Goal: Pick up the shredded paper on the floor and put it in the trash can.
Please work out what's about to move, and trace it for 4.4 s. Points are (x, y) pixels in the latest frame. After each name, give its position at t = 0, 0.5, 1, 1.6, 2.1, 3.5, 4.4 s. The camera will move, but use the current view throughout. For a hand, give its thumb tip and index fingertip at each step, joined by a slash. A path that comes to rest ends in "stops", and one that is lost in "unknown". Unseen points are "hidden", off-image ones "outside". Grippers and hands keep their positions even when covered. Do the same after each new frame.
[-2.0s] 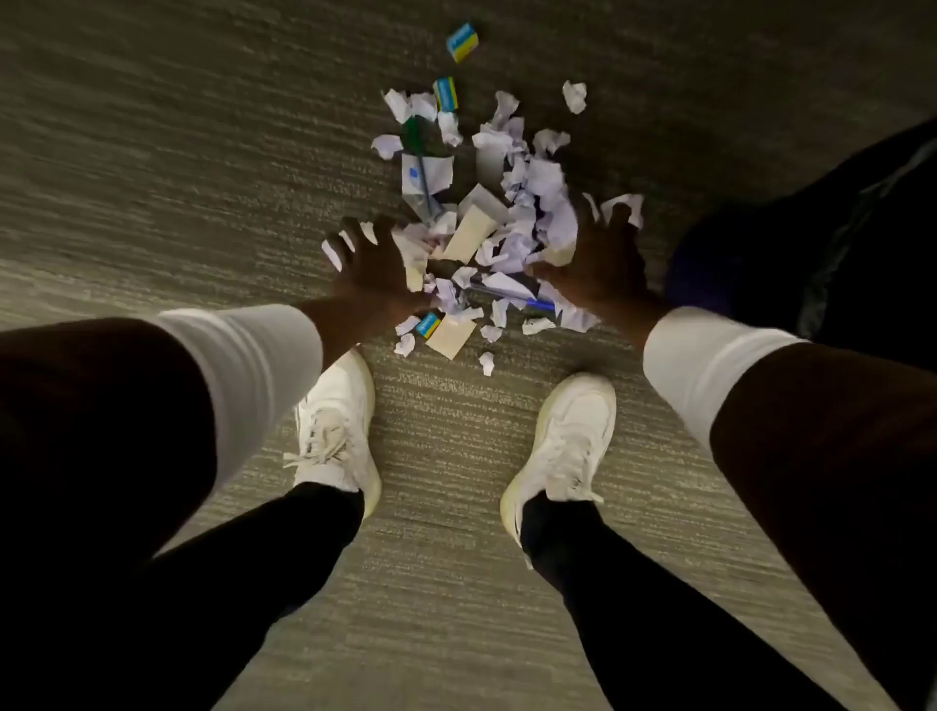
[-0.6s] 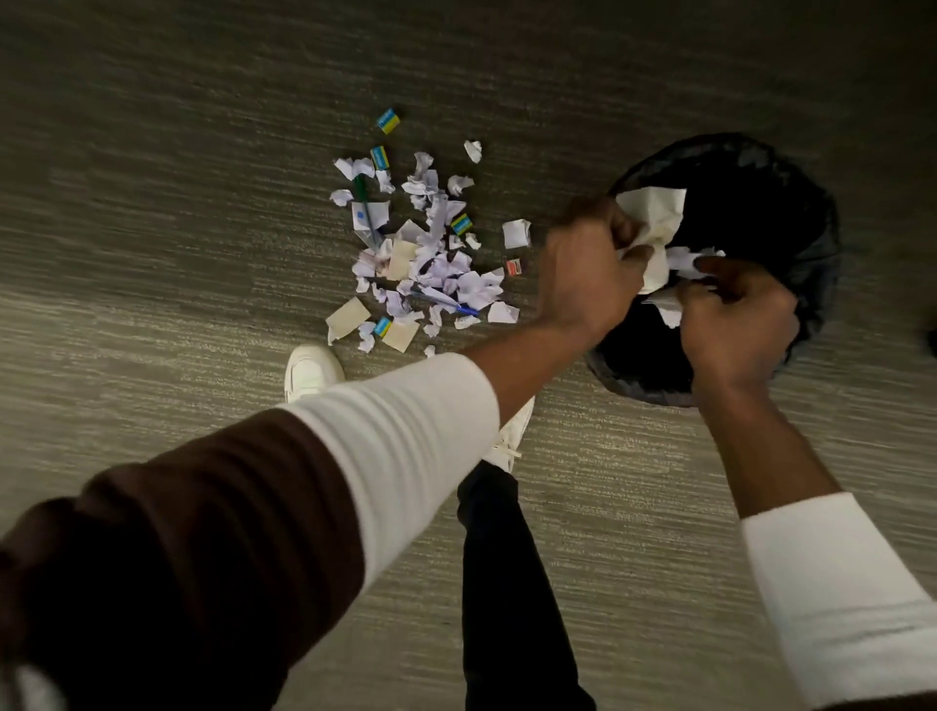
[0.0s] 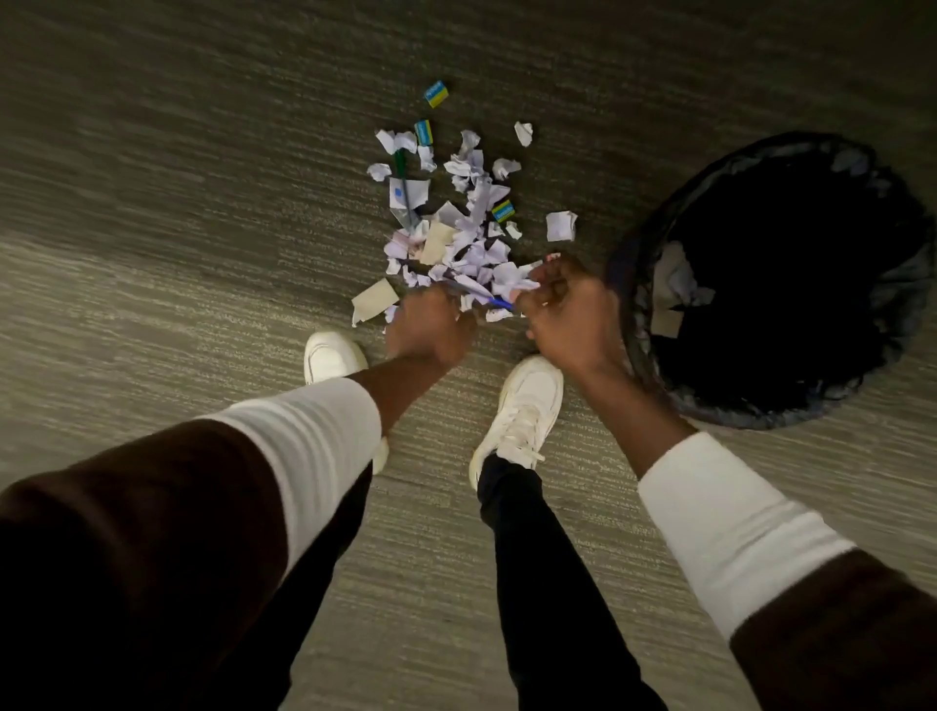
beige paper card: (428, 321) (428, 321) (438, 324) (480, 257) (425, 322) stops
handful of torn white paper: hidden hidden (498, 215) (498, 215) (498, 215) (483, 215) (603, 295)
left hand: (475, 314)/(451, 316) (437, 314)/(365, 274) (406, 306)/(412, 282) (476, 274)/(458, 259) (725, 266)/(691, 221) (434, 251)/(453, 219) (533, 270)/(536, 251)
right hand: (515, 294)/(527, 283) (471, 261)/(528, 242) (466, 273)/(473, 262) (548, 272)/(548, 260) (759, 294)/(768, 304) (461, 260)/(461, 219) (575, 299)/(590, 302)

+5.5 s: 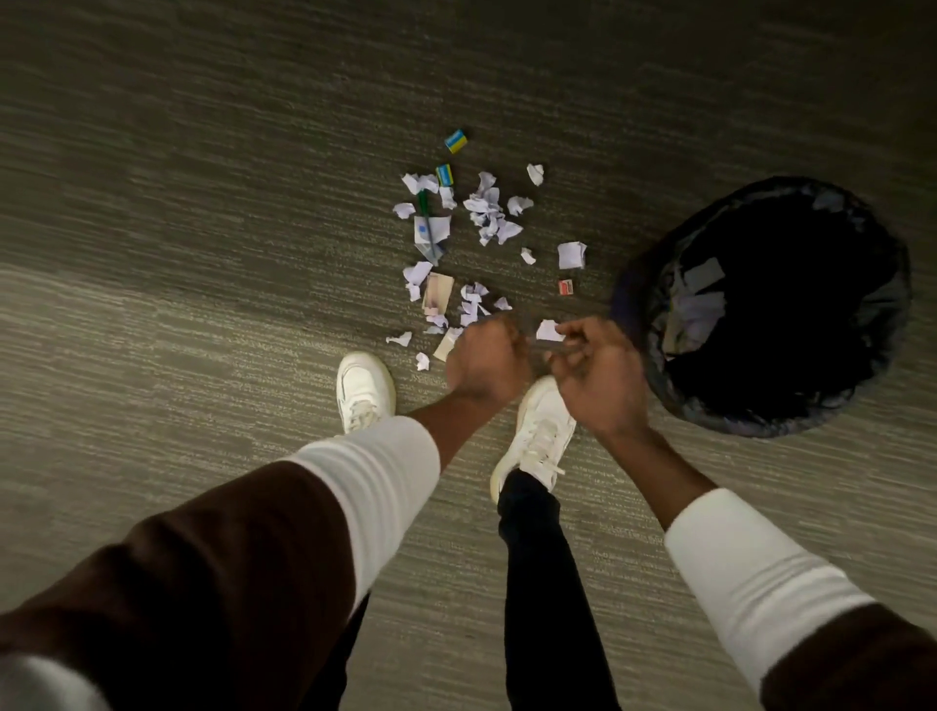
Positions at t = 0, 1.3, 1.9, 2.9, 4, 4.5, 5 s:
beige paper card: (447, 344) (447, 344) (501, 364) hidden hidden hidden hidden
left hand: (520, 342)/(516, 345) (444, 322)/(420, 324) (463, 345)/(467, 342) (712, 347)/(715, 324) (461, 380)/(434, 352) (447, 367)/(449, 357) (441, 359)/(439, 349)
right hand: (556, 356)/(561, 332) (458, 347)/(461, 331) (511, 374)/(522, 370) (786, 365)/(780, 356) (507, 344)/(543, 319) (529, 345)/(532, 348) (478, 328)/(543, 336)

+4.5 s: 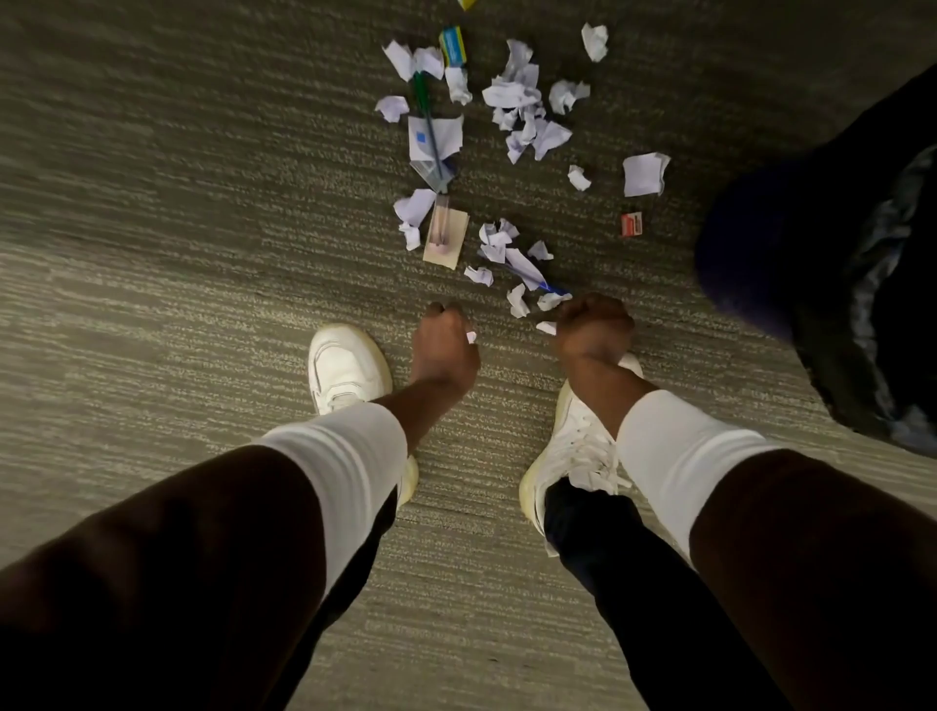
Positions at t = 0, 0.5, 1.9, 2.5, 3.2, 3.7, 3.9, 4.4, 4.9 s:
handful of white paper scraps: (499, 242) (499, 242) (499, 242) (499, 242) (495, 237) (512, 260) (562, 252) outside hidden
left hand: (463, 345)/(465, 331) (454, 334)/(450, 319) outside (631, 327)/(623, 331) (488, 268)/(479, 292) (497, 298)/(477, 307) (504, 309)/(489, 315) outside outside
right hand: (578, 311)/(578, 314) (505, 287)/(595, 296) outside (733, 270)/(749, 237) (477, 248)/(503, 222) (500, 259)/(513, 254) (546, 250)/(559, 241) outside outside

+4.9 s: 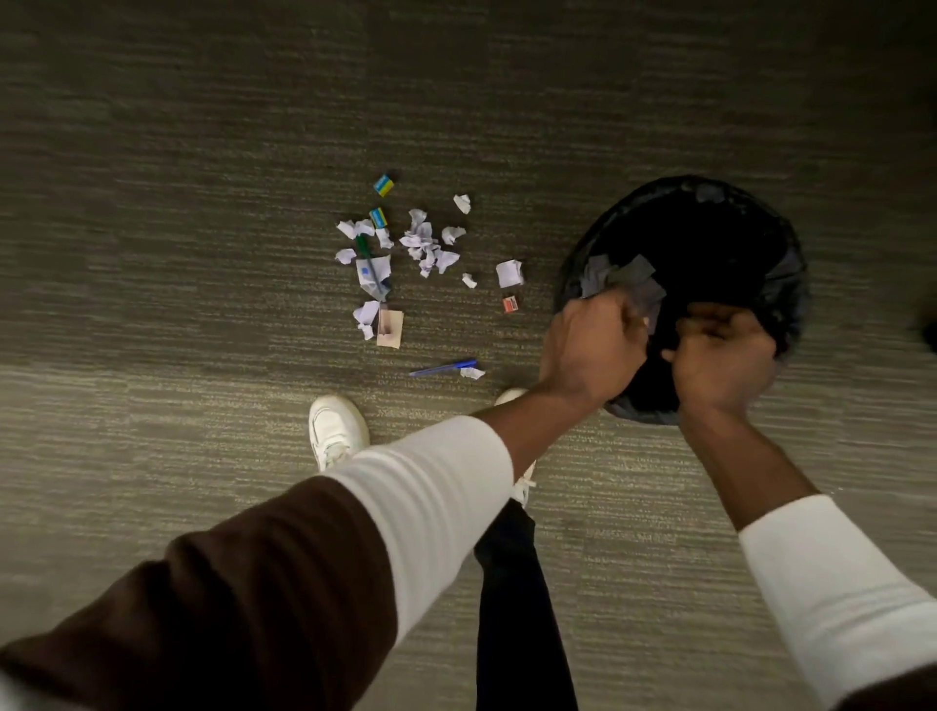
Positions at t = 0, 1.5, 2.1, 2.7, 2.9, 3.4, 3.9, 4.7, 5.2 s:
square white paper scrap: (509, 273) (509, 273) (509, 273) (509, 273) (509, 273) (509, 273) (509, 273) (473, 282) (487, 312)
bunch of crumpled white paper: (420, 240) (422, 255) (510, 331) (691, 322) hidden hidden hidden hidden hidden
left hand: (635, 324)/(632, 320) (420, 279)/(432, 261) (504, 353)/(508, 319) (668, 347)/(690, 313) (664, 360)/(691, 313) (478, 327)/(474, 323) (427, 290)/(425, 242) (427, 274)/(442, 264) (460, 301)/(465, 298)
right hand: (687, 325)/(686, 312) (479, 372)/(483, 374) (516, 376)/(523, 378) (703, 362)/(701, 347) (696, 368)/(689, 356) (498, 375)/(497, 367) (470, 288)/(526, 271) (464, 287)/(467, 285) (480, 311)/(479, 305)

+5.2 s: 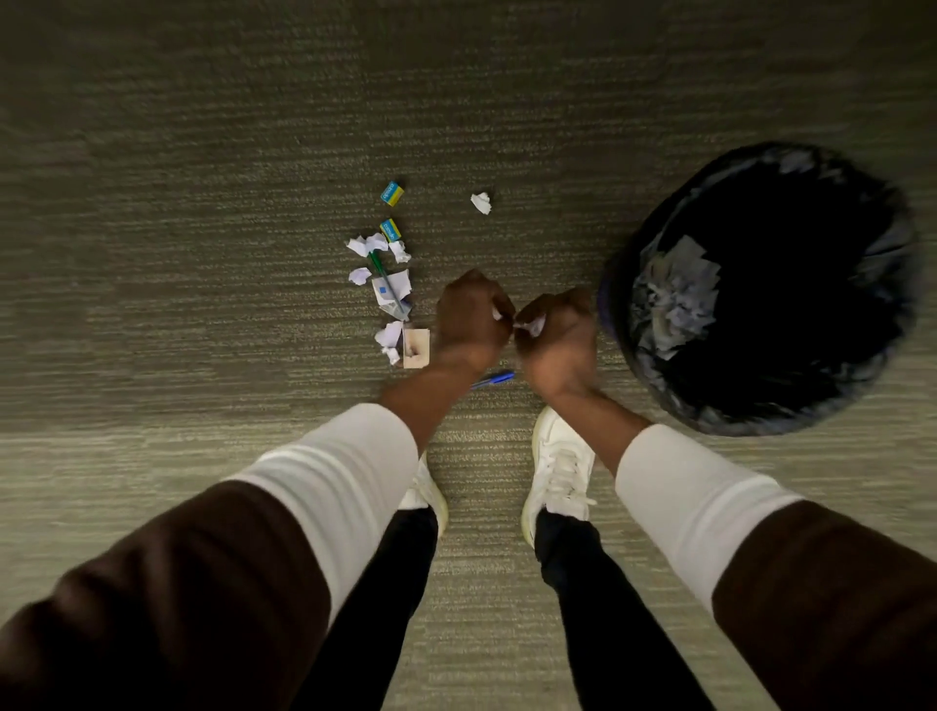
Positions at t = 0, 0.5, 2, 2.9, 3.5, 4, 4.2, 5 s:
green-capped pen: (388, 283) (388, 283) (388, 283) (388, 283) (399, 285) (448, 286) (476, 287) (462, 305)
white paper with blue mark: (391, 287) (391, 287) (391, 287) (391, 287) (394, 285) (428, 287) (458, 280) (449, 311)
square white paper scrap: (533, 325) (762, 329) hidden hidden hidden hidden hidden hidden
left hand: (504, 319)/(509, 314) (666, 329)/(674, 320) (379, 401)/(372, 397) (388, 338)/(386, 334) (384, 346)/(385, 341) (381, 361)/(375, 359) (416, 356)/(401, 365) (427, 389)/(416, 399)
right hand: (526, 326)/(524, 319) (733, 332)/(738, 323) (422, 380)/(432, 322) (407, 287)/(369, 247) (410, 284)/(411, 270) (438, 301)/(460, 294) (469, 301)/(485, 295) (456, 317)/(479, 296)

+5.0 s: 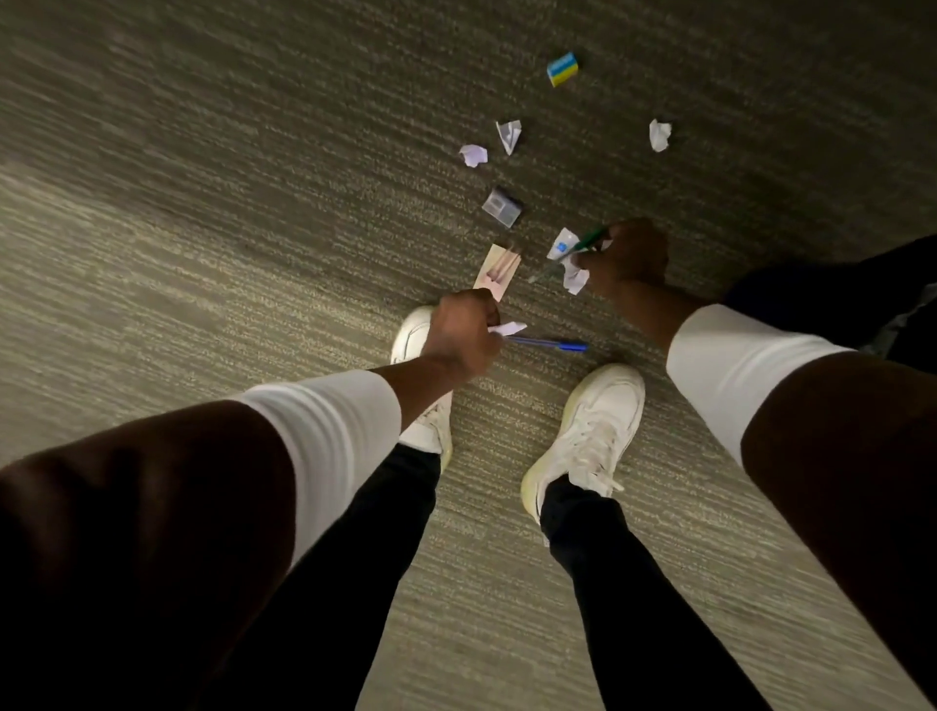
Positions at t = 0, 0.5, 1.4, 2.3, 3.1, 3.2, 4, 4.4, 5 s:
green-capped pen: (577, 246) (526, 225) stops
beige paper card: (496, 273) (496, 273) (496, 273) (496, 273) (496, 273) (496, 273) (503, 287) (646, 350) hidden
white paper with blue mark: (564, 246) (545, 269) outside hidden hidden hidden hidden hidden hidden
left hand: (509, 326)/(489, 332) (496, 326)/(483, 324) (911, 419)/(892, 407) (737, 419)/(745, 432) (474, 300)/(450, 276) (479, 291)/(445, 265) (514, 322)/(494, 320) (639, 374)/(614, 349) outside/(917, 408)
right hand: (568, 258)/(601, 246) (556, 269)/(580, 255) outside (932, 444)/(930, 429) (692, 404)/(712, 424) unknown

